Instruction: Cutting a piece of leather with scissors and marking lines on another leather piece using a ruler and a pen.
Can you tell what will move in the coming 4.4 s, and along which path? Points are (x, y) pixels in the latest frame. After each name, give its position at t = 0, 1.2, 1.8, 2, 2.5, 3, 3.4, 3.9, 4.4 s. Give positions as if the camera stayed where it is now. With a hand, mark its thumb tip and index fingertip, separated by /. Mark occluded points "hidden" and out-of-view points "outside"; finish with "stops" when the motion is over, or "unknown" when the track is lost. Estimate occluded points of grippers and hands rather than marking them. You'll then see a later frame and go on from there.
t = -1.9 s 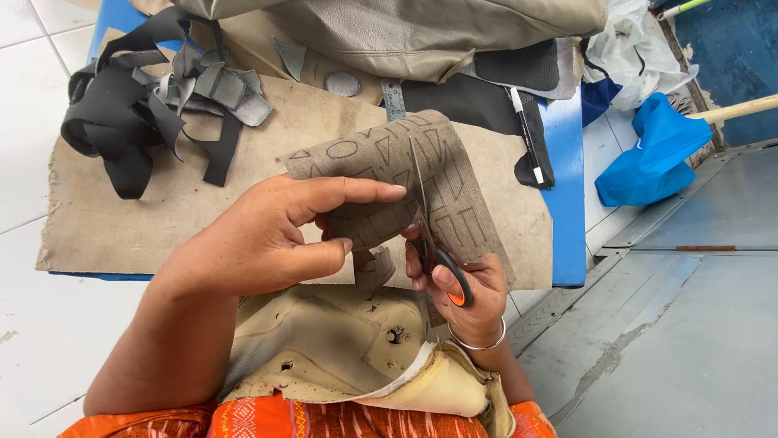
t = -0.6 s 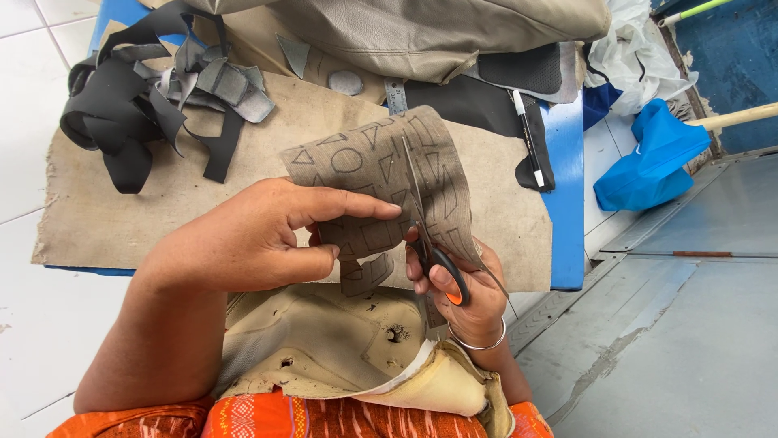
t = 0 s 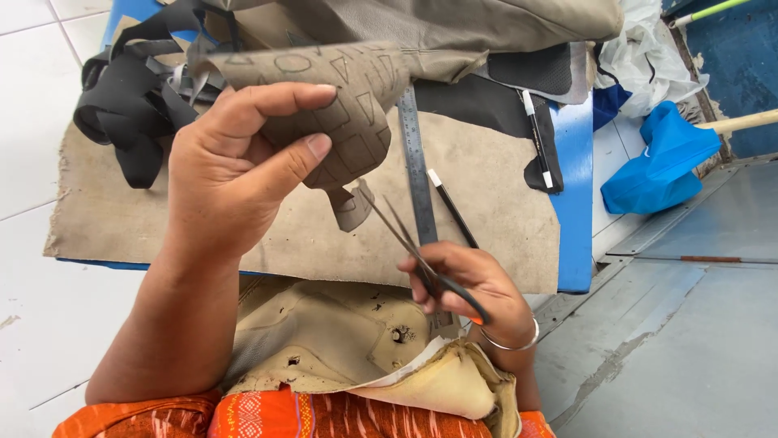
black and orange scissors: (422, 264) (428, 239) (426, 236) (427, 236) (426, 244) (419, 239) stops
taupe leather piece with drawn shapes: (340, 112) (378, 142) (378, 144) (384, 150) (375, 144) (377, 146) (380, 149) (386, 152) (390, 155)
left hand: (326, 141)/(316, 95) (360, 191)/(371, 115) (357, 195)/(371, 115) (359, 204)/(379, 127) (349, 192)/(361, 112) (359, 189)/(361, 107) (361, 198)/(369, 116) (366, 203)/(381, 128) (370, 208)/(385, 128)
right hand: (441, 295)/(404, 267) (442, 277)/(406, 234) (432, 273)/(406, 232) (434, 272)/(406, 231) (437, 278)/(408, 238) (426, 276)/(398, 236) stops

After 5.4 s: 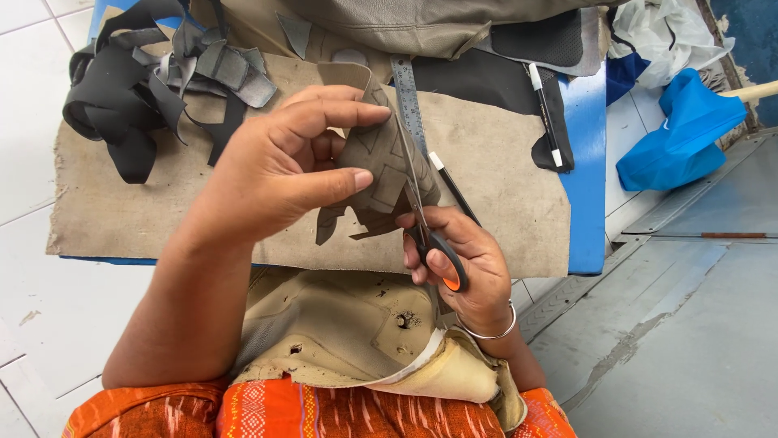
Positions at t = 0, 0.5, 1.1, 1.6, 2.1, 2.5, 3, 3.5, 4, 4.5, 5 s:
black and orange scissors: (423, 226) (418, 245) (411, 247) (407, 245) (446, 220) (432, 222) (431, 216) (427, 218) (427, 218) (430, 224) (438, 231)
taupe leather piece with drawn shapes: (387, 161) (392, 177) (397, 183) (402, 183) (418, 150) (397, 154) (401, 157) (399, 149) (392, 160) stops
left hand: (364, 179)/(377, 118) (343, 201)/(380, 146) (334, 198)/(393, 151) (343, 206)/(396, 150) (415, 217)/(410, 151) (394, 187)/(391, 146) (383, 172)/(402, 145) (399, 184)/(396, 128) (394, 179)/(396, 152) (385, 186)/(386, 127) (387, 188)/(387, 126)
right hand: (433, 254)/(406, 221) (429, 268)/(400, 243) (421, 272)/(393, 244) (421, 270)/(392, 244) (451, 234)/(424, 206) (434, 242)/(412, 209) (436, 238)/(410, 207) (432, 239)/(404, 202) (430, 243)/(406, 207) (438, 254)/(412, 216) (450, 261)/(421, 226)

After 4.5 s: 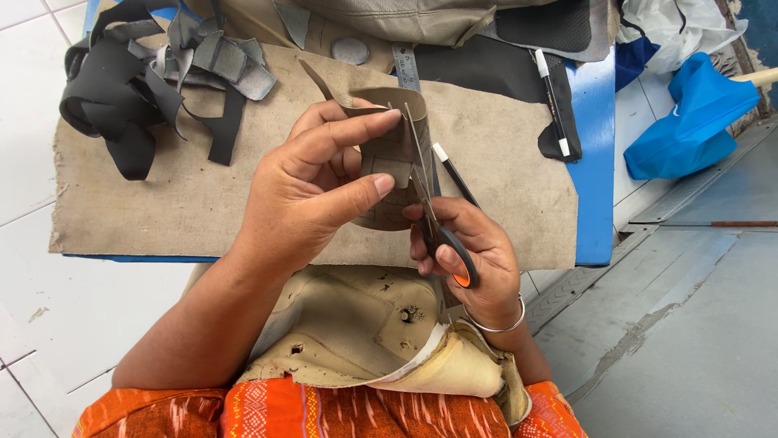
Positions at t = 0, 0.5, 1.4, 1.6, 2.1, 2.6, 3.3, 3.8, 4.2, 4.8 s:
black and orange scissors: (433, 219) (441, 226) (438, 229) (438, 234) (435, 243) (428, 245) (404, 232) (415, 220) (424, 216) (421, 193)
taupe leather piece with drawn shapes: (391, 156) (392, 160) (392, 176) (392, 183) (387, 190) (383, 196) (324, 122) (337, 142) (338, 145) (357, 144)
left hand: (387, 181)/(387, 120) (389, 184)/(388, 119) (388, 201)/(400, 132) (384, 210)/(405, 141) (373, 219)/(405, 158) (369, 230)/(407, 167) (277, 110)/(275, 41) (344, 138)/(338, 81) (350, 132)/(334, 108) (356, 122)/(347, 98)
right hand: (442, 250)/(415, 211) (454, 256)/(425, 221) (453, 256)/(417, 223) (453, 263)/(419, 225) (450, 266)/(421, 241) (438, 271)/(416, 245) (410, 261)/(397, 229) (417, 249)/(408, 217) (420, 238)/(409, 204) (418, 206)/(404, 177)

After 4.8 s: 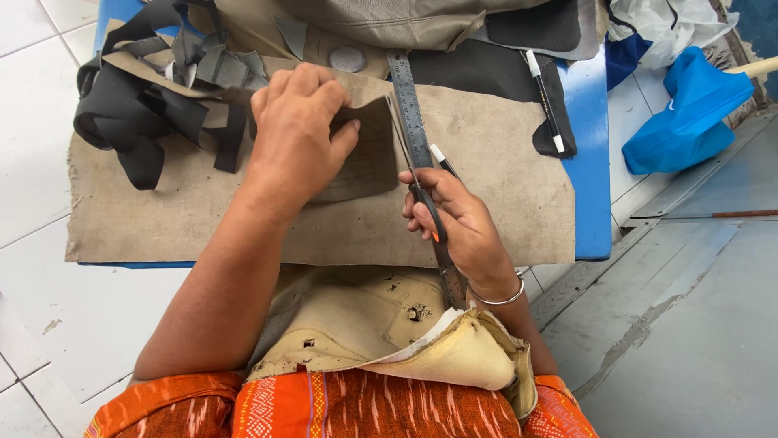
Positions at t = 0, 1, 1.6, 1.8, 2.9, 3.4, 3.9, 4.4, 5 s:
black and orange scissors: (419, 192) (430, 183) (407, 202) (412, 199) (420, 181) (418, 179) (419, 181) (418, 187) (417, 194)
taupe leather piece with drawn shapes: (356, 148) (391, 77) (326, 57) (330, 65) (352, 69) (350, 58) (359, 62) (361, 92) (354, 95)
left hand: (354, 128)/(345, 104) (351, 124)/(311, 40) (333, 118)/(336, 50) (363, 120)/(364, 77) (394, 142)/(381, 82) (390, 141)/(376, 77) (394, 152)/(380, 81) (391, 163)/(380, 102) (386, 175)/(375, 134)
right hand: (417, 205)/(403, 177) (438, 205)/(410, 175) (416, 227)/(393, 204) (419, 221)/(395, 197) (428, 199)/(398, 179) (426, 201)/(400, 181) (426, 199)/(400, 180) (426, 207)/(402, 184) (423, 216)/(399, 195)

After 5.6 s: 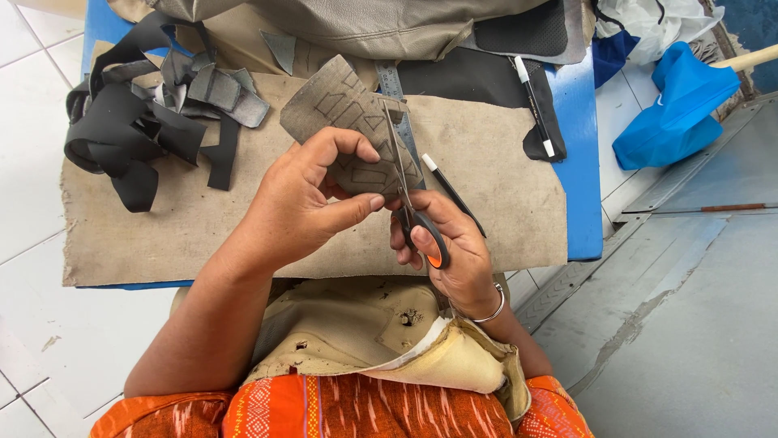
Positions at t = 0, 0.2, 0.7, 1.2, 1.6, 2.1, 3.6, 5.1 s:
black and orange scissors: (408, 208) (407, 206) (408, 206) (405, 215) (396, 216) (404, 213) (411, 212) (424, 232)
taupe leather piece with drawn shapes: (350, 119) (349, 118) (356, 130) (357, 145) (352, 124) (360, 139) (367, 144) (369, 165)
left hand: (378, 199)/(370, 163) (380, 197)/(371, 161) (381, 208)/(374, 170) (362, 167)/(356, 124) (345, 149)/(338, 92) (358, 164)/(350, 111) (372, 177)/(359, 116) (366, 210)/(397, 131)
right hand: (416, 228)/(392, 207) (412, 227)/(389, 207) (413, 228)/(397, 208) (408, 233)/(389, 212) (397, 235)/(386, 208) (407, 234)/(400, 211) (422, 235)/(401, 202) (439, 260)/(407, 229)

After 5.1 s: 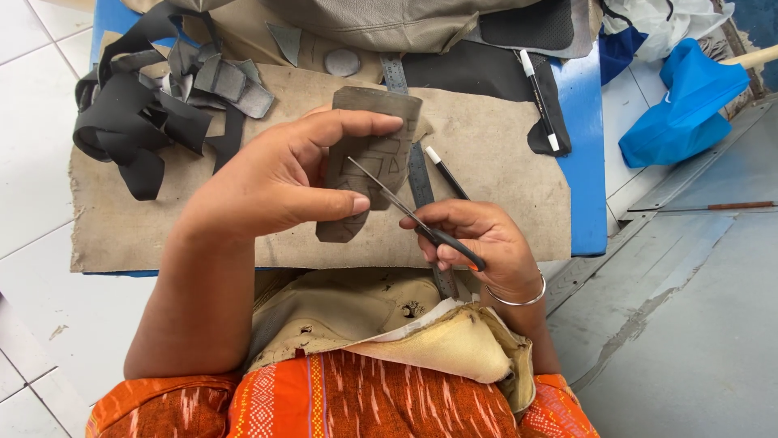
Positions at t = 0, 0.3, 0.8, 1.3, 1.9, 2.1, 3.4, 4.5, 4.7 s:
black and orange scissors: (423, 226) (427, 232) (423, 234) (414, 236) (428, 205) (420, 213) (425, 222) (422, 215) (416, 221)
taupe leather piece with drawn shapes: (368, 158) (382, 165) (383, 164) (385, 172) (411, 120) (412, 125) (411, 154) (403, 158) (398, 162)
left hand: (365, 203)/(396, 126) (357, 208)/(399, 139) (344, 203)/(399, 140) (349, 211)/(401, 147) (397, 189)/(370, 136) (391, 167)/(388, 156) (391, 180)/(389, 204) (370, 163)/(340, 141) (290, 102)/(346, 109)
right hand: (438, 255)/(407, 223) (446, 257)/(409, 231) (439, 261)/(412, 230) (430, 264)/(400, 240) (427, 223)/(416, 193) (418, 234)/(407, 199) (431, 245)/(401, 207) (426, 236)/(406, 203) (422, 247)/(401, 212)

